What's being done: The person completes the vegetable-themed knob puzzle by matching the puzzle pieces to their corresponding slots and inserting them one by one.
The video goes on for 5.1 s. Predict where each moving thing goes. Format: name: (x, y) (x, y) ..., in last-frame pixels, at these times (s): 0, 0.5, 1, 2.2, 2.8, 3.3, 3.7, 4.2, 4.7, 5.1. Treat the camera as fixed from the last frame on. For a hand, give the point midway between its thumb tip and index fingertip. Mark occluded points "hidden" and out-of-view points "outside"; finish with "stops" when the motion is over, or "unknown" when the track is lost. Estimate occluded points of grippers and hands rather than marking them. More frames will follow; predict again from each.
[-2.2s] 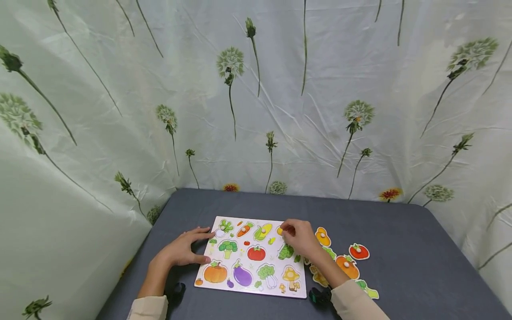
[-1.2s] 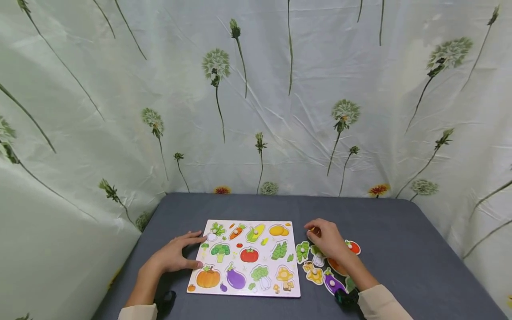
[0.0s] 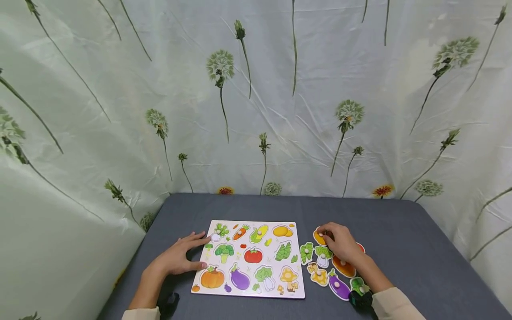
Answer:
yellow-orange potato puzzle piece: (321, 236) (321, 236) (322, 232) (306, 225) (293, 224) (287, 226) (282, 229) stops
right hand: (319, 236) (319, 236) (323, 233) (306, 228) (293, 228) (285, 229) (280, 232) stops

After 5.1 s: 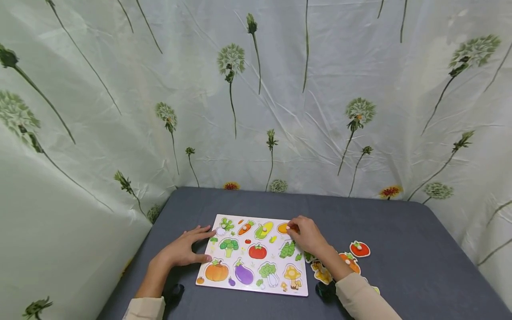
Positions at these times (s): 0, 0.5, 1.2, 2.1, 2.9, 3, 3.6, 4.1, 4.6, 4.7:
green broccoli puzzle piece: (370, 288) (370, 288) (370, 288) (370, 288) (370, 288) (370, 288) (370, 288) (368, 291) (367, 280) (366, 278)
right hand: (285, 232) (285, 232) (292, 234) (327, 244) (354, 271) (356, 275) (361, 290) (365, 292) (364, 281) (362, 278)

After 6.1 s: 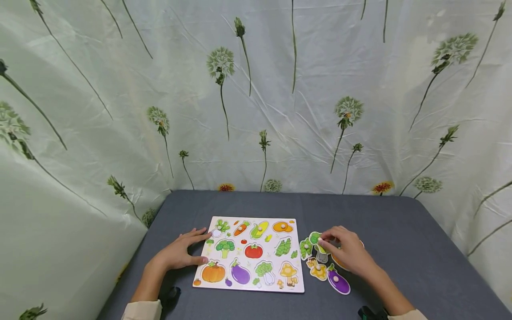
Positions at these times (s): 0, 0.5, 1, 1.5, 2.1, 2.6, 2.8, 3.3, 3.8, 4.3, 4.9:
green broccoli puzzle piece: (319, 242) (301, 236) (289, 231) (275, 231) (258, 235) (245, 236) (240, 237) (233, 239) (226, 243) (224, 247) (224, 247)
right hand: (317, 244) (298, 238) (287, 233) (274, 233) (255, 237) (241, 239) (238, 240) (230, 242) (224, 246) (222, 249) (220, 251)

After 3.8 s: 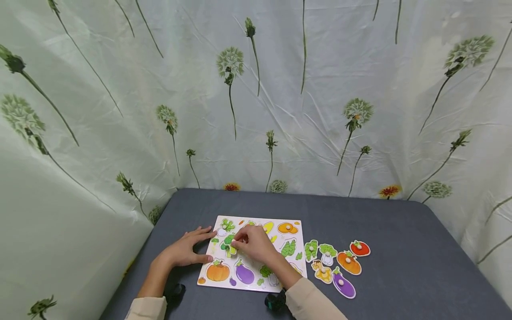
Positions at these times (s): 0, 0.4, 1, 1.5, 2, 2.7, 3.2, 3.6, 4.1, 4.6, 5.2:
right hand: (229, 245) (227, 248) (225, 250) (225, 250) (229, 246) (255, 239) (276, 237) (302, 235) (334, 236) (354, 241) (359, 251)

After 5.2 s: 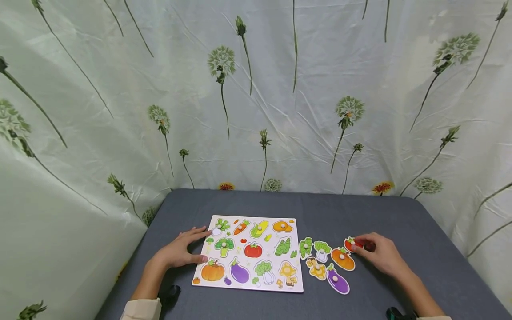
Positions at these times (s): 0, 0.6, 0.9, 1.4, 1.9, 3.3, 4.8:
red tomato puzzle piece: (354, 244) (353, 245) (353, 245) (350, 242) (341, 240) (288, 239) (255, 245)
right hand: (352, 247) (351, 246) (353, 246) (350, 243) (341, 242) (287, 242) (253, 246)

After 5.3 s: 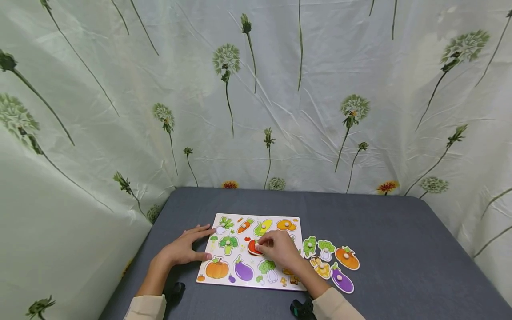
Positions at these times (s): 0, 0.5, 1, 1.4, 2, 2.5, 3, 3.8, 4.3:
right hand: (254, 248) (253, 250) (254, 250) (262, 245) (305, 237) (319, 239) (319, 241) (309, 247) (307, 248)

